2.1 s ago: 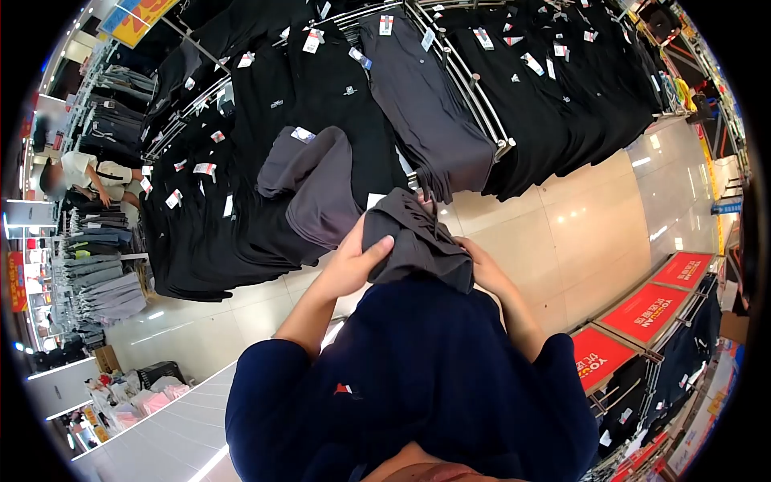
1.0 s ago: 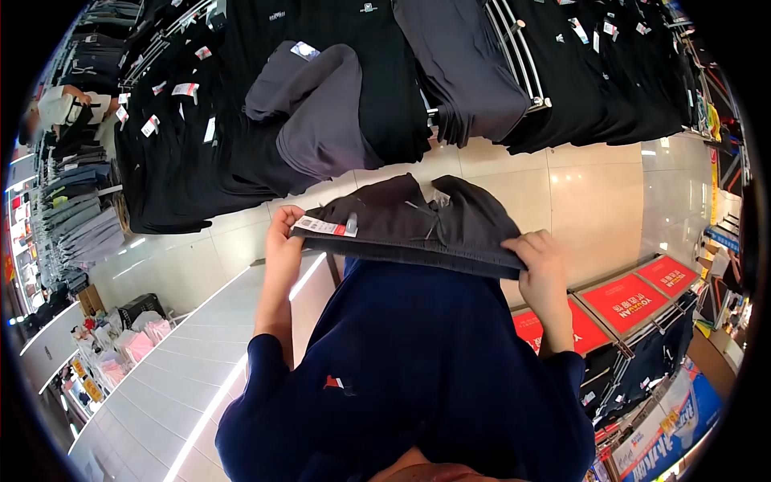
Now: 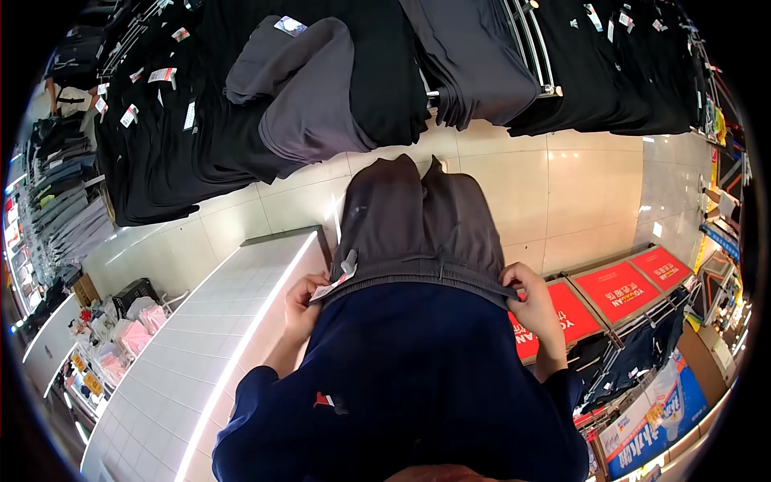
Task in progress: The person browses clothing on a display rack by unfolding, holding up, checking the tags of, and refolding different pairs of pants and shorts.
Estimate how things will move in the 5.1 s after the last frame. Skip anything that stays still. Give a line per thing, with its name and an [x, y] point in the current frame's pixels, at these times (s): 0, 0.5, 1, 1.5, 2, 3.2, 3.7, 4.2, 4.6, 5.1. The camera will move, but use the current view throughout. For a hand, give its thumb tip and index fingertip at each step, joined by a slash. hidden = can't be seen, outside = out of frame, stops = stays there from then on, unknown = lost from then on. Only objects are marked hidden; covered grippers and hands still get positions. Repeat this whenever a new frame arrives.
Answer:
dark gray sweatpants: [419, 231] [414, 233] [419, 245] [416, 226] [441, 166] [413, 168] [405, 167] [474, 167] [513, 118] [590, 118]
left hand: [319, 298]/[318, 296] [302, 277]/[298, 281] [308, 293]/[307, 297] [305, 280]/[308, 271] [352, 183]/[356, 169] [298, 181]/[310, 151] [455, 138]/[507, 90] [364, 140]/[376, 143] [423, 176]/[434, 173] [433, 125]/[425, 122]
right hand: [513, 298]/[512, 283] [522, 286]/[516, 270] [526, 305]/[517, 291] [504, 297]/[509, 279] [554, 208]/[551, 200] [528, 258]/[560, 216] [512, 263]/[460, 264] [678, 299]/[714, 252] [717, 249]/[736, 182] unknown

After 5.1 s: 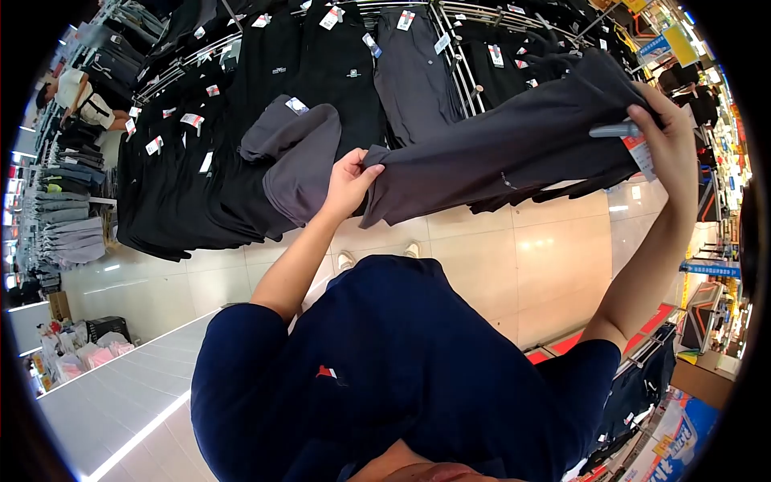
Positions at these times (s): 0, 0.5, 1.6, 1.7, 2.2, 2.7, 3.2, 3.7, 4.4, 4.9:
dark gray sweatpants: [500, 154] [569, 149] [430, 40] [422, 44] [413, 83] [419, 100] [415, 107] stops
left hand: [382, 167]/[377, 164] [451, 195]/[449, 164] [389, 32]/[392, 32] [382, 32]/[383, 35] [377, 67]/[369, 69] [380, 86]/[369, 80] [413, 138]/[410, 122] [424, 152]/[409, 146] [416, 147]/[409, 135] [428, 165]/[421, 161]
right hand: [629, 106]/[625, 88] [679, 96]/[669, 72] outside outside [396, 2]/outside [433, 94]/[430, 79] [454, 125]/[453, 115] [478, 163]/[481, 153] [488, 176]/[491, 179] [482, 173]/[489, 167]

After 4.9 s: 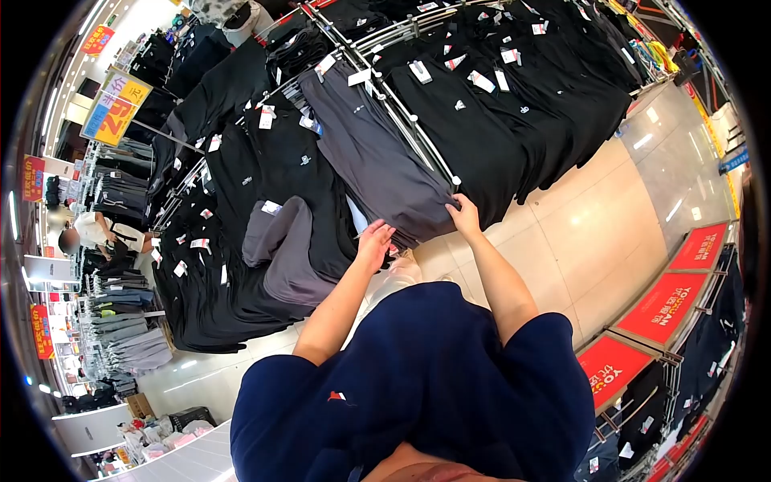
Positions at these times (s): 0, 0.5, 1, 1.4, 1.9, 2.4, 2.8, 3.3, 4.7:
dark gray sweatpants: [376, 163] [375, 157] [376, 164] [375, 167] [375, 165] [366, 154] [359, 147] [356, 146] [340, 133]
left hand: [385, 225]/[382, 220] [397, 226]/[398, 228] [397, 223]/[401, 217] [379, 221]/[387, 216] [380, 232]/[383, 231] [382, 231]/[385, 235] [380, 233]/[380, 244] [382, 232]/[382, 243] [365, 181]/[352, 162]
right hand: [447, 204]/[453, 195] [440, 205]/[439, 204] [434, 201]/[427, 198] [437, 202]/[427, 200] [438, 218]/[442, 218] [408, 180]/[411, 169] [407, 172]/[407, 170] [405, 177]/[405, 169] [389, 140]/[392, 137]

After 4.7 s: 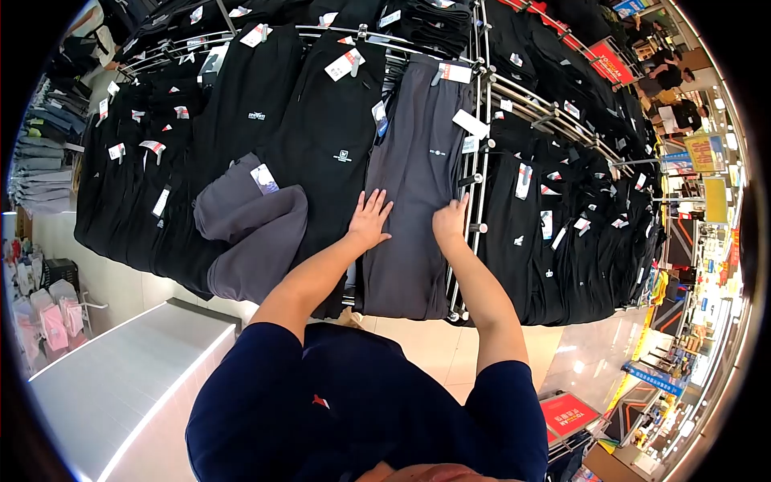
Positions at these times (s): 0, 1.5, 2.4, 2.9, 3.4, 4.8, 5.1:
dark gray sweatpants: [416, 187] [392, 321] stops
dark gray sweatpants: [259, 227] [251, 248] [256, 374] [423, 365] [409, 432] [376, 478] [373, 475]
dark gray sweatpants: hidden hidden hidden [218, 242] [236, 254] stops
left hand: [387, 237]/[390, 204] [198, 215]/[202, 207] [158, 370]/[175, 359] [109, 162]/[121, 161] [305, 323]/[342, 327] outside outside
right hand: [444, 222]/[448, 218] [426, 367]/[424, 356] [320, 341]/[334, 327] outside/[578, 468] outside outside outside

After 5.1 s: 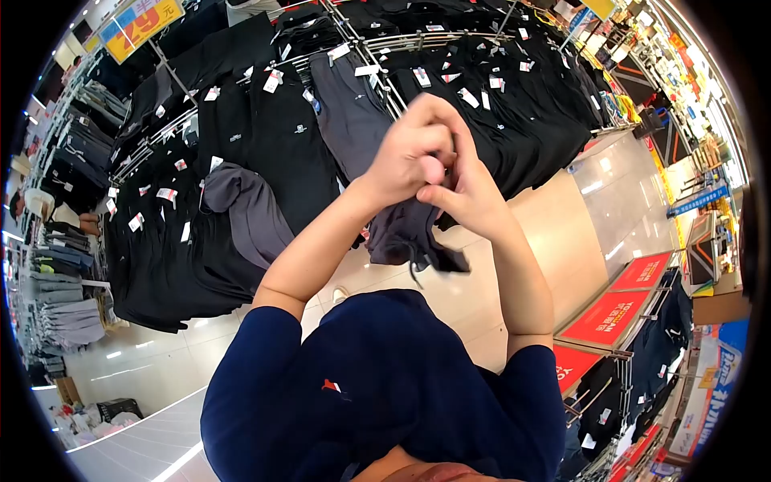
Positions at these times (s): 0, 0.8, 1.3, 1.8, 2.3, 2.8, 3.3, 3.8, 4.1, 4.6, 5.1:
dark gray sweatpants: [410, 235] [415, 197] [409, 207] [416, 213] [416, 215] [416, 224] [419, 221] [431, 236] [417, 276] [384, 301] [380, 302]
left hand: [446, 181]/[437, 155] [367, 231]/[388, 242] [391, 263]/[396, 257] [398, 279]/[406, 264] [387, 279]/[390, 245] [386, 278]/[392, 256] [391, 287]/[388, 270] [384, 267]/[382, 252] [319, 276]/[323, 249] [307, 303]/[306, 268] [306, 302]/[304, 269]
right hand: [419, 184]/[438, 123] [462, 161]/[471, 144] [447, 168]/[456, 147] unknown

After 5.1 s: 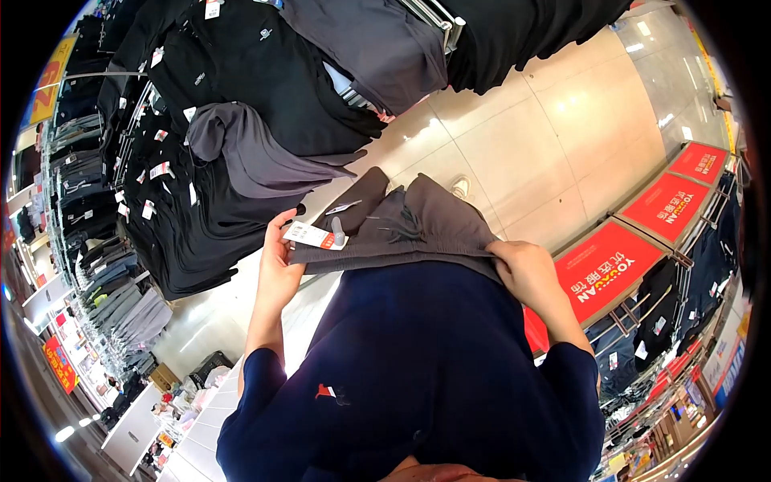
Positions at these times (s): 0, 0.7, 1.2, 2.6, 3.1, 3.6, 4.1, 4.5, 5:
dark gray sweatpants: [404, 229] [419, 232] [413, 232] [468, 102] [432, 110] [415, 129] [388, 178] [347, 167] [323, 211]
left hand: [310, 251]/[296, 210] [306, 275]/[303, 263] [336, 303]/[337, 289] [420, 150]/[425, 125] [393, 156]/[398, 136] [372, 166]/[372, 143] [321, 175]/[332, 154] [273, 172]/[278, 153] [235, 132]/[255, 111]
right hand: [503, 263]/[494, 253] [534, 290]/[527, 270] [501, 318]/[496, 287] [430, 171]/[444, 122] [416, 180]/[415, 141] [417, 195]/[391, 140] [470, 186]/[473, 138] [450, 160]/[456, 139] [488, 175]/[460, 129]

